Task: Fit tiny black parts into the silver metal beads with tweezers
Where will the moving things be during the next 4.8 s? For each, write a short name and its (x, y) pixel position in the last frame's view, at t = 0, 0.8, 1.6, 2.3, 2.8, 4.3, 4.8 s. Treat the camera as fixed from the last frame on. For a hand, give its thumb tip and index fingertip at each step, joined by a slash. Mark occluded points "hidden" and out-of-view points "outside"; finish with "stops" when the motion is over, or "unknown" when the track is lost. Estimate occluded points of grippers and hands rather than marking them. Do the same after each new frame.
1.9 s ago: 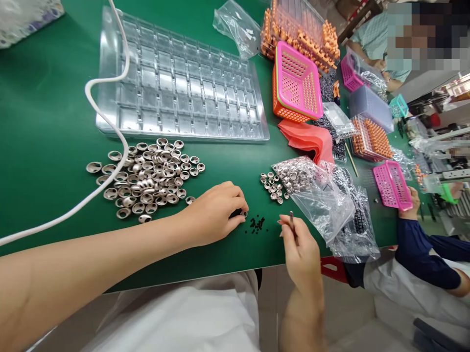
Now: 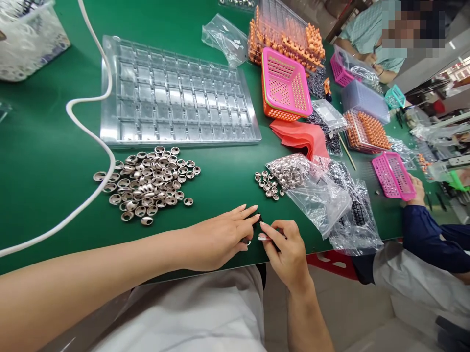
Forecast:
metal tweezers: hidden (264, 218) (293, 226) (301, 223) stops
silver metal bead: (248, 242) (243, 209) stops
left hand: (245, 245)/(248, 246) (243, 213)/(243, 213) stops
right hand: (268, 235)/(261, 224) (256, 224)/(258, 215) (281, 225)/(280, 215) (287, 225)/(284, 215) (284, 222)/(284, 213) (286, 226)/(287, 212) (285, 224)/(288, 211)

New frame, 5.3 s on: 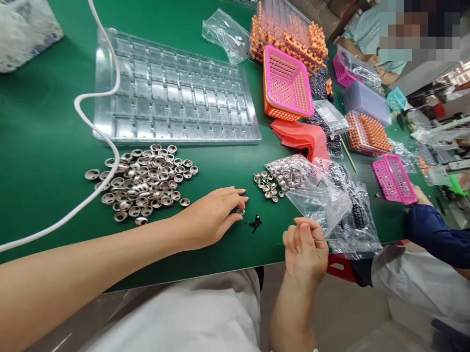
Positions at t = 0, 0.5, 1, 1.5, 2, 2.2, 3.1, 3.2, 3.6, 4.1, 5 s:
metal tweezers: (308, 228) (302, 230) (295, 225) (291, 226) (292, 227) (292, 228) (291, 226) (292, 227) (295, 232) stops
silver metal bead: (240, 210) (241, 217) (240, 218) (240, 218) (240, 220) (239, 221) (240, 220) stops
left hand: (240, 214)/(240, 215) (239, 220)/(241, 222) (241, 224)/(242, 219) (241, 219)/(243, 220) (241, 224)/(240, 222) (241, 229)/(238, 222) (241, 225)/(239, 223) (242, 225)/(240, 223) (239, 227)/(243, 223) (242, 220)/(242, 220) (242, 220)/(241, 220)
right hand: (304, 223)/(295, 222) (319, 226)/(293, 217) (294, 221)/(289, 220) (278, 224)/(283, 220) (280, 225)/(283, 221) (279, 225)/(283, 221) (281, 223)/(282, 220) (282, 226)/(284, 223) (283, 227)/(284, 225) (281, 229)/(284, 227) (277, 229)/(279, 228)

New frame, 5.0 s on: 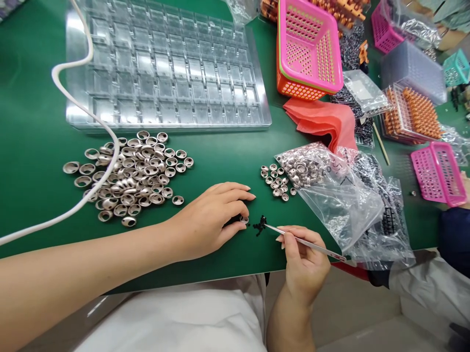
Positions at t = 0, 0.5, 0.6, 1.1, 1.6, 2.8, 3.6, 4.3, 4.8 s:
metal tweezers: (306, 242) (305, 243) (305, 243) (305, 244) (306, 246) (305, 246) (300, 247) stops

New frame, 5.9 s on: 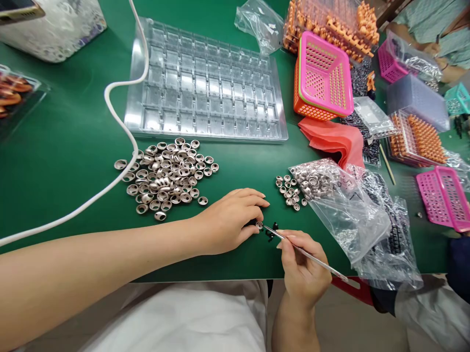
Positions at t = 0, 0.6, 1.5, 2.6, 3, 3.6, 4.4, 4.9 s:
metal tweezers: (305, 253) (298, 255) (295, 259) (320, 258) (326, 250) (344, 253) (312, 248) (305, 248)
right hand: (284, 243)/(290, 240) (277, 244)/(280, 240) (273, 245)/(277, 243) (316, 253)/(310, 243) (317, 245)/(372, 226) (343, 253)/(328, 233) (281, 237)/(283, 231) (276, 236)/(281, 231)

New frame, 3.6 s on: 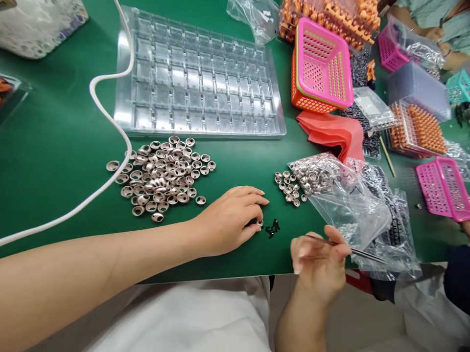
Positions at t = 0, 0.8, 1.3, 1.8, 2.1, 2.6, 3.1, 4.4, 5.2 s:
metal tweezers: (345, 248) (313, 244) (306, 244) (302, 247) (300, 251) (299, 249) (299, 246) stops
right hand: (344, 248)/(329, 229) (282, 234)/(284, 227) (277, 233)/(281, 227) (273, 234)/(278, 228) (270, 234)/(276, 230) (271, 233)/(275, 229) (272, 230)/(273, 229) (271, 231)/(270, 229) (273, 232)/(275, 229)

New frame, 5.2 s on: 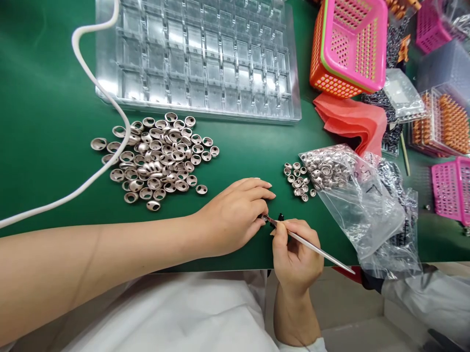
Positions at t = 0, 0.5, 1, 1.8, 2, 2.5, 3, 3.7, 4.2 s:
metal tweezers: (308, 244) (308, 244) (308, 244) (300, 240) (307, 237) (309, 243) (308, 246) (306, 253) (306, 254)
right hand: (278, 228)/(282, 226) (277, 226)/(281, 225) (277, 225)/(278, 224) (275, 223)/(273, 225) (282, 224)/(282, 225) (279, 226)/(282, 226) stops

